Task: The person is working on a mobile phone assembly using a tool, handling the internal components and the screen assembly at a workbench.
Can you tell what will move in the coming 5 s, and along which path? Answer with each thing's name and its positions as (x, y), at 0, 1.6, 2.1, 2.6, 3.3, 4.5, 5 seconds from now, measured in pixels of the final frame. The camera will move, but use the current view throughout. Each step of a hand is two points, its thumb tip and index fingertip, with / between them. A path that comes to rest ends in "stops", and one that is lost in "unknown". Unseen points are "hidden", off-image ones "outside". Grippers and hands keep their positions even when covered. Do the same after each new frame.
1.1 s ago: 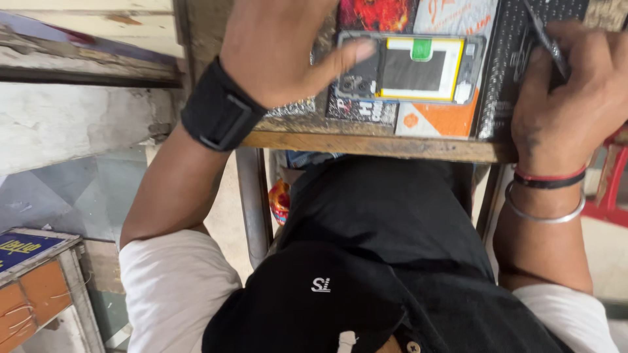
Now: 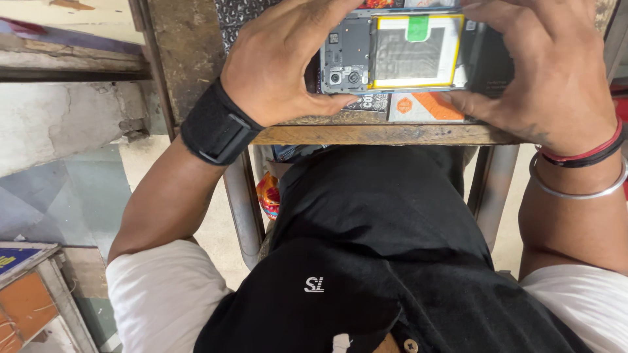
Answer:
opened phone with exposed battery: (402, 52) (387, 53) (374, 52) (364, 50) (366, 47) (391, 67) (387, 56)
right hand: (457, 92)/(483, 28) (433, 30)/(416, 18) (428, 21)/(408, 7) (412, 24)/(407, 11) (387, 40)/(397, 15) unknown

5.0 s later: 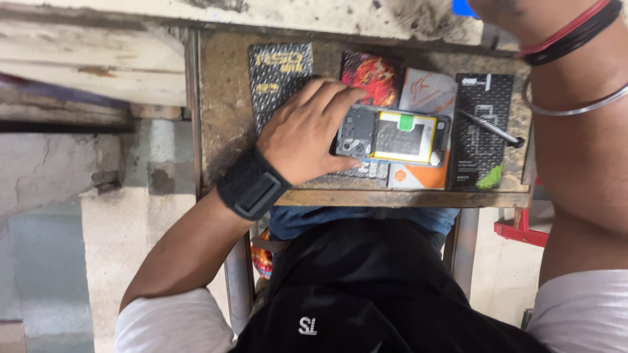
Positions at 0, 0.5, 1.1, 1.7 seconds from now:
right hand: (400, 22)/(402, 22) outside outside (605, 1)/outside

